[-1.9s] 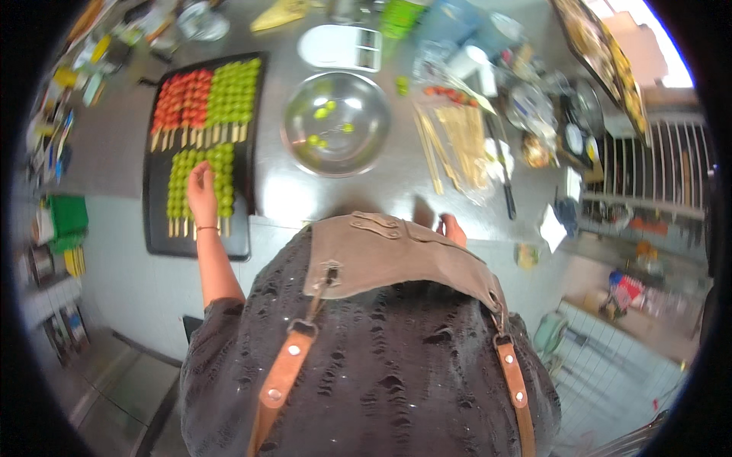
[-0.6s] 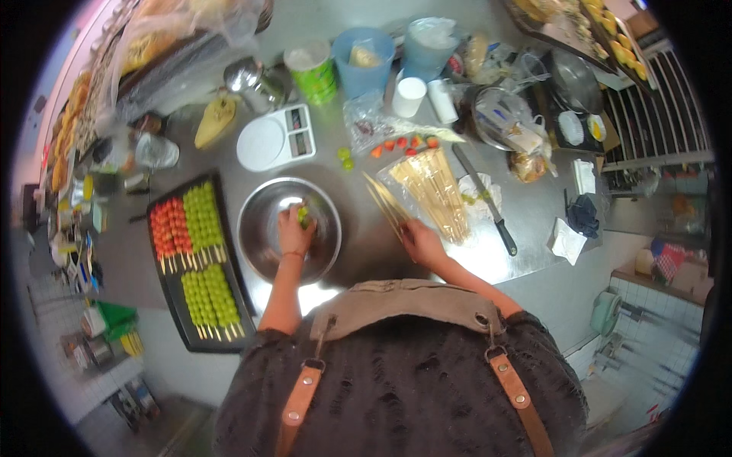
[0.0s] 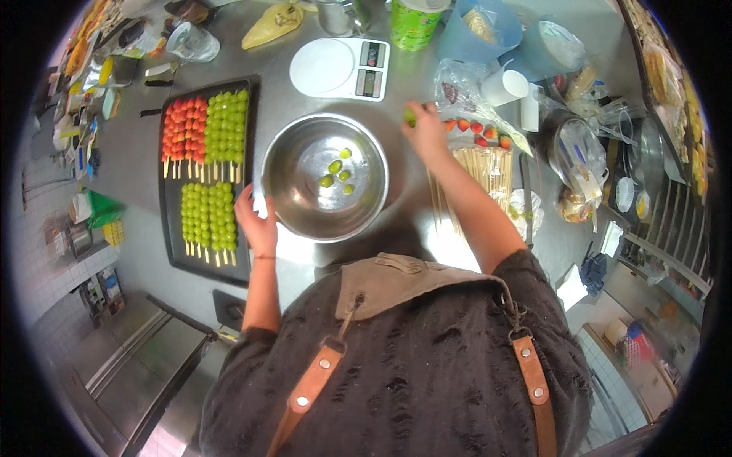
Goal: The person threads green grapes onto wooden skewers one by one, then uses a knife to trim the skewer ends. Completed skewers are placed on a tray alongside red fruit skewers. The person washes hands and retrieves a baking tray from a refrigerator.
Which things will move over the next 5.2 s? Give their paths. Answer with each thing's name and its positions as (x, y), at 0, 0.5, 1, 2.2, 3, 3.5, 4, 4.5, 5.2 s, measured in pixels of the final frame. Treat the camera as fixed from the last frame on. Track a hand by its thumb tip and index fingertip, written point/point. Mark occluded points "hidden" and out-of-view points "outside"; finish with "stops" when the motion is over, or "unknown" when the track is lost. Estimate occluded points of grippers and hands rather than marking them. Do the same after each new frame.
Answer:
steel mixing bowl: (325, 177) (325, 177) (325, 177) (325, 177) (362, 204) (554, 289) (573, 262) stops
long black-handled knife: (527, 200) (527, 200) (527, 200) (527, 200) (527, 200) (527, 200) (527, 200) (522, 210) (528, 224)
small handful of green grapes: (409, 117) (368, 150) hidden hidden hidden hidden hidden hidden hidden
handful of strawberries: (470, 128) (470, 128) (469, 130) (346, 147) (580, 257) stops
left hand: (269, 199)/(251, 187) (328, 161)/(323, 140) (458, 139)/(464, 116) (358, 154)/(353, 138) (228, 209)/(217, 195) (350, 183)/(352, 166) (421, 213)/(413, 194) (510, 214)/(515, 205) (517, 209)/(517, 205)
right hand: (400, 126)/(400, 107) (386, 159)/(386, 146) (470, 148)/(490, 124) (463, 204)/(469, 186) (409, 231)/(405, 229) (525, 308)/(521, 302) (534, 282)/(527, 279) (511, 258)/(522, 250) (507, 271)/(518, 265)

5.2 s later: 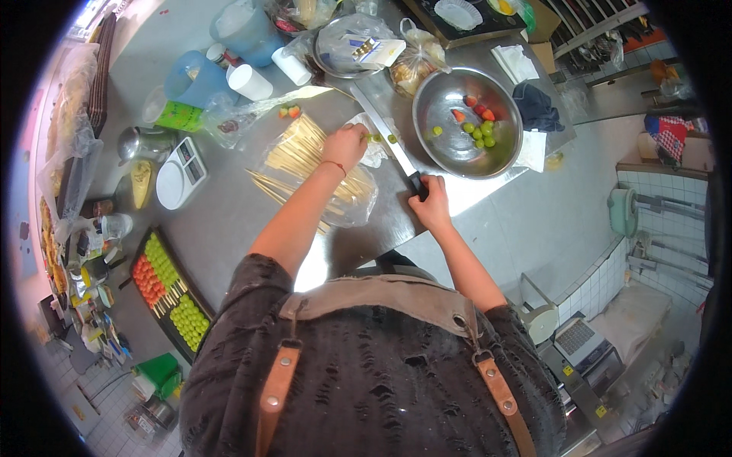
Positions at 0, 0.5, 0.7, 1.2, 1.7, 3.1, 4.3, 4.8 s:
long black-handled knife: (391, 141) (394, 141) (395, 145) (386, 141) (367, 137) (374, 146) hidden hidden
green grape scraps: (373, 137) (377, 137) (378, 136) (372, 138) (377, 140) (262, 295) (239, 452) (215, 455)
left hand: (365, 141)/(363, 137) (381, 143)/(373, 134) (381, 144)/(376, 133) (366, 134)/(369, 131) (373, 133)/(376, 138) (254, 286)/(259, 287) outside/(234, 451) outside/(212, 454)
right hand: (417, 196)/(423, 181) (418, 200)/(424, 183) (420, 203)/(427, 188) (415, 202)/(420, 185) (417, 198)/(420, 180) (404, 174)/(404, 151) (225, 373)/(222, 371) (191, 382)/(188, 381)

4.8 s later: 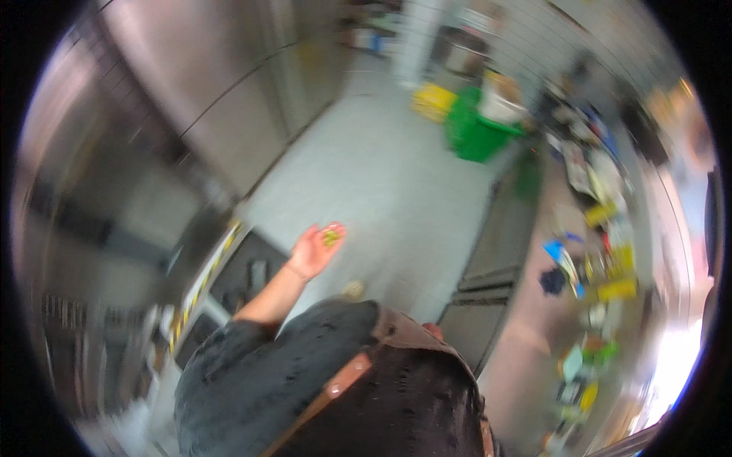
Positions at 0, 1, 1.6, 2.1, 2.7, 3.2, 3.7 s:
green grape scraps: (331, 236) (492, 75) hidden hidden hidden hidden hidden
left hand: (320, 225)/(339, 225) (488, 64)/(495, 71) (486, 104)/(481, 112) (495, 280)/(491, 277) (462, 440)/(459, 439) outside outside
right hand: (419, 334)/(425, 327) (521, 216)/(522, 216) (442, 225)/(438, 232) (325, 259)/(321, 260) (339, 439)/(344, 431) outside outside

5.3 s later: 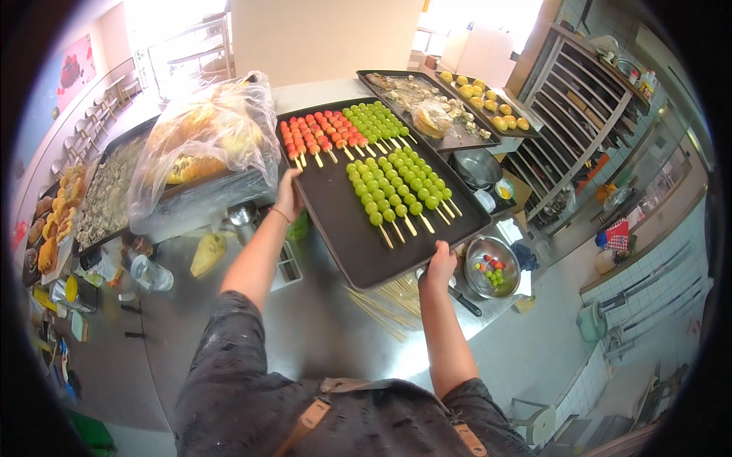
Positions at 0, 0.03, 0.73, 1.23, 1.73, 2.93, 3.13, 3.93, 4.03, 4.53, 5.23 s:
black tray of fruit skewers: (377, 183) (375, 177) (345, 89) (345, 89) (345, 89) hidden hidden hidden hidden hidden hidden
left hand: (299, 170)/(315, 174) (295, 164)/(314, 168) (317, 339)/(320, 343) (506, 342)/(498, 337) (581, 352)/(576, 345) (647, 317)/(647, 323) (653, 332)/(652, 337) (651, 388)/(651, 393) (650, 390)/(649, 396) (651, 404)/(649, 409) (651, 402)/(652, 404)
right hand: (438, 242)/(438, 238) (434, 234)/(431, 230) (381, 181)/(372, 189) (526, 416)/(521, 417) (574, 425)/(569, 426) (635, 370)/(634, 371) (638, 386)/(637, 386) (646, 413)/(648, 412) (644, 414)/(645, 415) (651, 405)/(648, 407) (648, 404)/(647, 406)

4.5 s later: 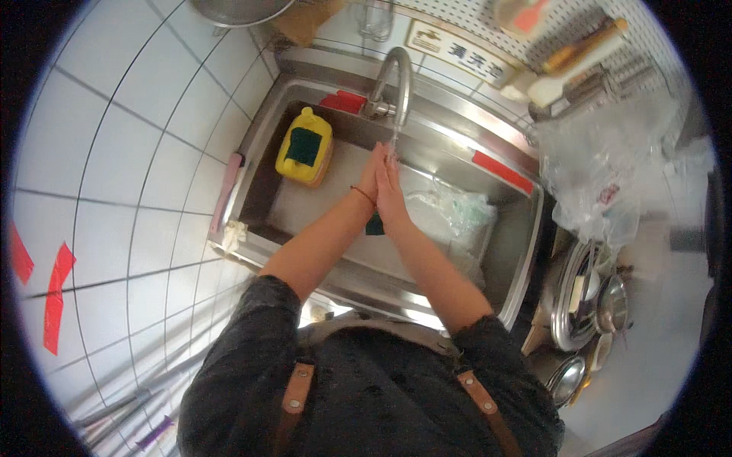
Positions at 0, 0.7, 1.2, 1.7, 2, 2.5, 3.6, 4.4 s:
metal faucet handle: (389, 111) (389, 111) (399, 119) (397, 124) hidden hidden hidden hidden
left hand: (382, 146)/(400, 147) (376, 157)/(394, 157) (316, 204)/(332, 202) (292, 220)/(303, 208) (301, 342)/(305, 297) (239, 451)/(236, 443) outside outside
right hand: (393, 156)/(389, 149) (377, 167)/(376, 155) (395, 112)/(396, 118) (423, 114)/(415, 115) (492, 263)/(481, 158) (252, 421)/(245, 416) outside outside

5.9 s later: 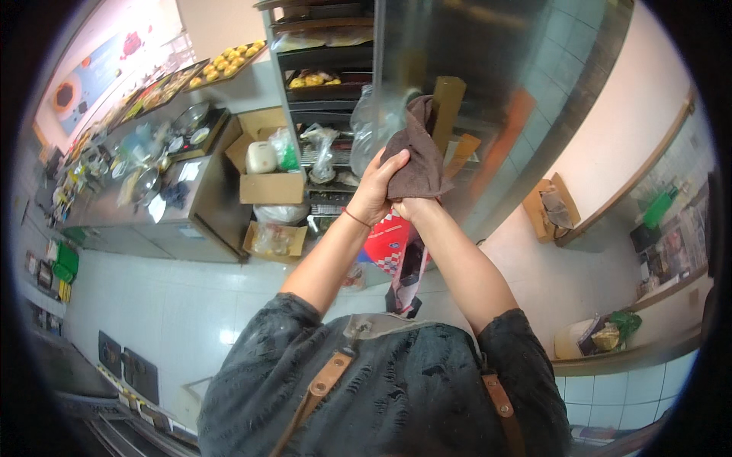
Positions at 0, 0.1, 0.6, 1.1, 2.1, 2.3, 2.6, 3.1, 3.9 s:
brown hand towel: (416, 158) (416, 159) (393, 147) (365, 164) hidden hidden hidden hidden hidden
left hand: (404, 155)/(411, 145) (402, 155)/(407, 146) (385, 163)/(403, 146) (389, 164)/(378, 147) (606, 193)/(607, 188) (646, 199)/(649, 199) (658, 215)/(660, 217) (643, 252)/(639, 257) (628, 289)/(622, 292)
right hand: (408, 147)/(394, 143) (394, 151)/(391, 142) (380, 187)/(397, 150) (498, 234)/(458, 223) (584, 307)/(578, 309) (591, 308)/(585, 312) (611, 299)/(609, 301) (617, 280)/(614, 286) (603, 249)/(603, 250)

